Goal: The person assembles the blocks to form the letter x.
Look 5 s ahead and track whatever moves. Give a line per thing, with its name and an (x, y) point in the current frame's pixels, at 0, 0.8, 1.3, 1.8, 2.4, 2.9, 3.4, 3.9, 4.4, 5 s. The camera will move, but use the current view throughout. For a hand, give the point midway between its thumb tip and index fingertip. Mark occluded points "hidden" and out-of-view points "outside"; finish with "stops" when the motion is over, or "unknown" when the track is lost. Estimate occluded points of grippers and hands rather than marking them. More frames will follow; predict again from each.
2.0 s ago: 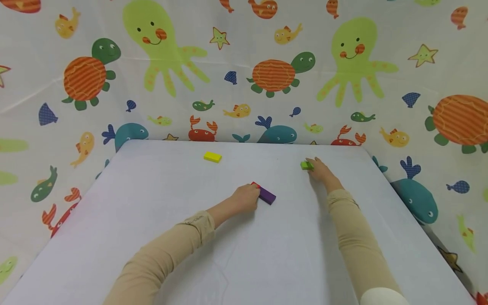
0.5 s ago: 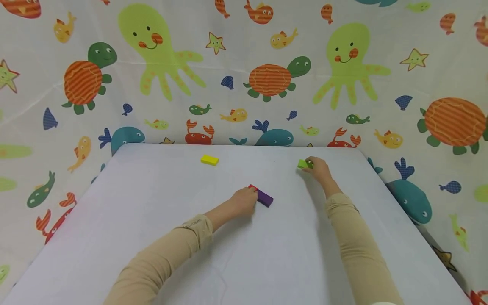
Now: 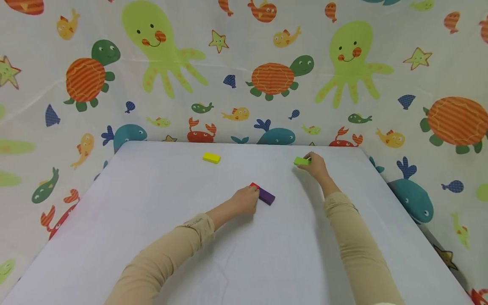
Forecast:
light green block: (302, 162) (292, 157) (284, 156) (280, 157) (274, 159) (270, 165) (268, 168) (264, 172) (262, 174) (260, 177)
right hand: (298, 162) (289, 154) (283, 152) (279, 152) (274, 154) (270, 158) (268, 163) (265, 166) (263, 169) (260, 173)

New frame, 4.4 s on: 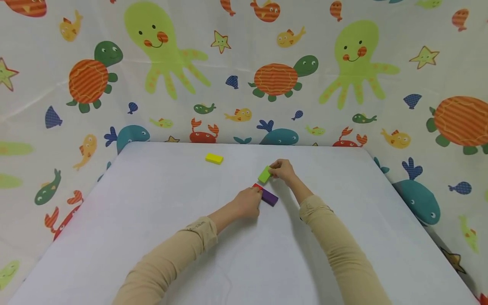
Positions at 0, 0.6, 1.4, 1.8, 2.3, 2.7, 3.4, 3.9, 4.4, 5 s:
left hand: (254, 202) (255, 202) (255, 202) (255, 201) (253, 206) (254, 203) (254, 196) (254, 185) (243, 171) (224, 157)
right hand: (266, 169) (264, 173) (262, 177) (262, 178) (260, 179) (260, 178) (262, 175) (267, 170) (276, 167) (265, 179)

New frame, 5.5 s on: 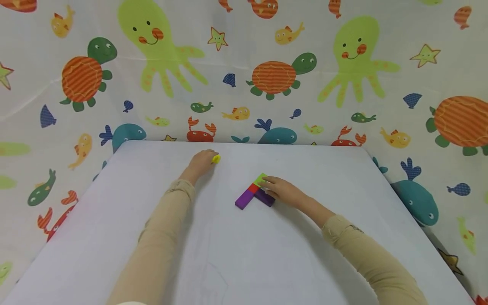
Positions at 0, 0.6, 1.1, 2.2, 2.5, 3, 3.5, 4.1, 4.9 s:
yellow block: (216, 158) (216, 158) (216, 158) (212, 160) (211, 160) (214, 163) (217, 166) (222, 163) (234, 171)
left hand: (211, 159) (209, 159) (211, 158) (209, 161) (207, 160) (210, 163) (212, 165) (219, 165) (232, 172)

